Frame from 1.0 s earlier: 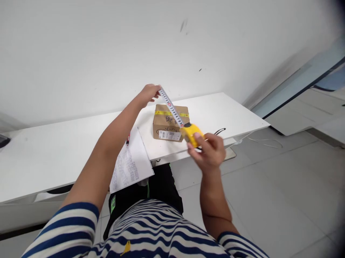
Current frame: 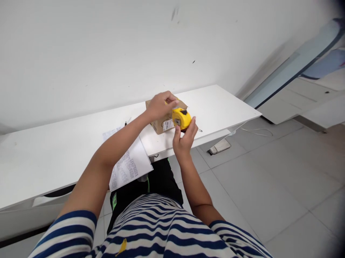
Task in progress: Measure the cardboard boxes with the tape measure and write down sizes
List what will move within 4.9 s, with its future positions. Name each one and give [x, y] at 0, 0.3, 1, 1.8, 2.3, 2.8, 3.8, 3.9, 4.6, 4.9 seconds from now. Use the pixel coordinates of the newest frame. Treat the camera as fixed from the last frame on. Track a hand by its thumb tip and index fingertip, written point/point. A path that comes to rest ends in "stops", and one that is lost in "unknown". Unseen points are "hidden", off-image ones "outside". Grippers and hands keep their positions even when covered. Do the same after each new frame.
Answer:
yellow tape measure: [182, 118] [192, 126] [205, 117] [202, 109] [195, 110] [147, 136] [108, 125] stops
red and black pen: [121, 135] [121, 135] [121, 135] [121, 135] [121, 135] [126, 134] [129, 133] [133, 133] [130, 132] [130, 131]
left hand: [176, 101]/[173, 102] [180, 103]/[176, 107] [157, 140]/[145, 116] [146, 102]/[140, 109] [155, 107]/[147, 114] [132, 125]/[137, 138] [112, 121]/[109, 124] stops
right hand: [176, 128]/[194, 115] [184, 134]/[206, 126] [209, 122]/[216, 110] [208, 111]/[206, 99] [202, 111]/[198, 101] [154, 149]/[151, 137] [127, 132]/[128, 133] [125, 132]/[129, 134] [121, 134]/[130, 138] [120, 134]/[130, 138]

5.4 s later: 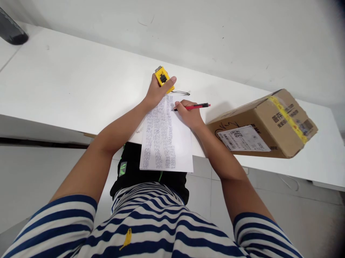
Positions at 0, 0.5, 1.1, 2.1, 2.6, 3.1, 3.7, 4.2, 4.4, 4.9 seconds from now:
yellow tape measure: [164, 79] [164, 78] [165, 79] [162, 76] [191, 90] [322, 194] [339, 145] outside outside [244, 146]
red and black pen: [192, 107] [193, 108] [194, 108] [186, 110] [180, 118] stops
left hand: [175, 76]/[165, 78] [175, 77]/[165, 79] [176, 76]/[165, 79] [172, 68]/[163, 72] [199, 81]/[199, 86] outside/[278, 153] [280, 89]/[256, 85] [293, 81]/[271, 83] outside [319, 97]/[299, 97]
right hand: [173, 101]/[180, 113] [174, 100]/[178, 112] [174, 101]/[181, 113] [177, 102]/[176, 103] [183, 118]/[190, 99] [271, 181]/outside outside outside outside [242, 153]/outside

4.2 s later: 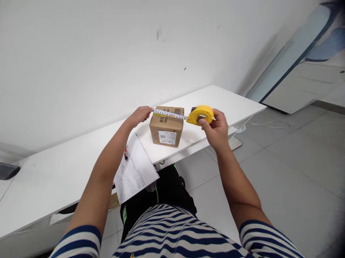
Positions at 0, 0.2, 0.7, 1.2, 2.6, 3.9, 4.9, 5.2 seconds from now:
yellow tape measure: [201, 115] [207, 146] [159, 144] [164, 131] [188, 134] [185, 111] [142, 143] [114, 134]
cardboard box with yellow tape: [167, 127] [167, 127] [167, 127] [167, 127] [159, 132] [163, 130] stops
left hand: [154, 109]/[147, 114] [151, 89]/[149, 96] [175, 103]/[169, 108] [173, 103]/[167, 106] [138, 133]/[141, 123] [151, 124]/[143, 133] [132, 133]/[133, 142] [100, 131]/[115, 129]
right hand: [200, 120]/[206, 110] [193, 156]/[224, 142] [149, 150]/[164, 139] [155, 137]/[169, 124] [196, 135]/[192, 136] [183, 116]/[187, 103] [138, 151]/[143, 136] [113, 141]/[113, 127]

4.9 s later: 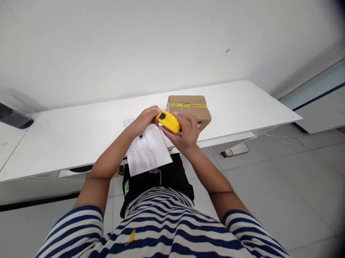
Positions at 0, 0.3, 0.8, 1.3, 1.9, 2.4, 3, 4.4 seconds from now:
yellow tape measure: [168, 121] [133, 106] [125, 113] [126, 114] [127, 113] [127, 113] [128, 111] [132, 112]
red and black pen: [141, 135] [141, 135] [141, 131] [152, 122] [152, 121] [152, 121] [153, 120] [156, 121]
left hand: [162, 106]/[157, 117] [119, 98]/[135, 100] [113, 105]/[124, 109] [115, 106]/[125, 108] [116, 106]/[126, 107] [118, 107]/[127, 108] [116, 105]/[127, 106] [129, 104]/[133, 107]
right hand: [161, 129]/[171, 113] [131, 113]/[133, 98] [144, 126]/[142, 126] [141, 122]/[146, 124] [141, 124]/[148, 128] [141, 124]/[149, 128] [142, 123]/[150, 127] [144, 120]/[147, 124]

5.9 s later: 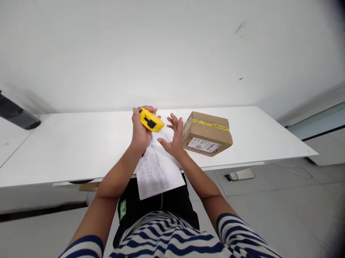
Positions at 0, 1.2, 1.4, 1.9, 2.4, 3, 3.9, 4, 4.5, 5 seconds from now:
yellow tape measure: [151, 120] [275, 142] [296, 127] [249, 123] [250, 124] [222, 151] [218, 137] [218, 138] [220, 143] [228, 163]
left hand: [134, 103]/[154, 113] [233, 123]/[216, 131] [197, 105]/[188, 110] [202, 114]/[191, 123] [201, 118]/[190, 125] [222, 101]/[211, 105] [215, 111]/[209, 113] [217, 111]/[209, 114] [230, 111]/[222, 117] [206, 142]/[206, 121]
right hand: [156, 142]/[178, 117] [267, 150]/[265, 135] [287, 131]/[285, 124] [245, 129]/[247, 116] [246, 128]/[245, 118] [212, 156]/[239, 143] [210, 137]/[225, 127] [210, 137]/[225, 127] [211, 146]/[231, 131] [218, 163]/[232, 157]

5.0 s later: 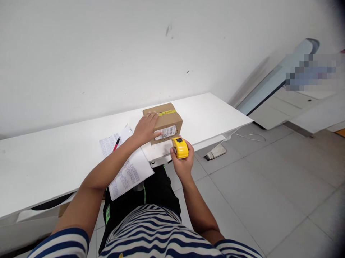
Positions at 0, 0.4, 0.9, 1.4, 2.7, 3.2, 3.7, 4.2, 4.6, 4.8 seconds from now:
yellow tape measure: [180, 148] [192, 131] [179, 124] [182, 131] [188, 111] [191, 107] [140, 150] [104, 128] [107, 132] [107, 132]
cardboard box with yellow tape: [164, 123] [153, 124] [159, 128] [163, 127] stops
red and black pen: [116, 144] [116, 144] [116, 144] [116, 144] [116, 144] [116, 144] [116, 144] [116, 144] [123, 157] [131, 142]
left hand: [164, 134]/[160, 116] [144, 139]/[135, 121] [151, 147]/[146, 130] [164, 133]/[161, 138] [154, 111]/[149, 121] [149, 106]/[142, 114] [142, 148]/[144, 161] [101, 123]/[104, 126] [108, 129]/[105, 130] [108, 130]/[105, 131]
right hand: [172, 150]/[183, 142] [181, 136]/[197, 130] [170, 129]/[182, 121] [178, 146]/[187, 123] [185, 117]/[191, 103] [187, 114]/[195, 98] [143, 157]/[136, 149] [121, 142]/[113, 138] [127, 147]/[125, 148] [125, 142]/[125, 140]

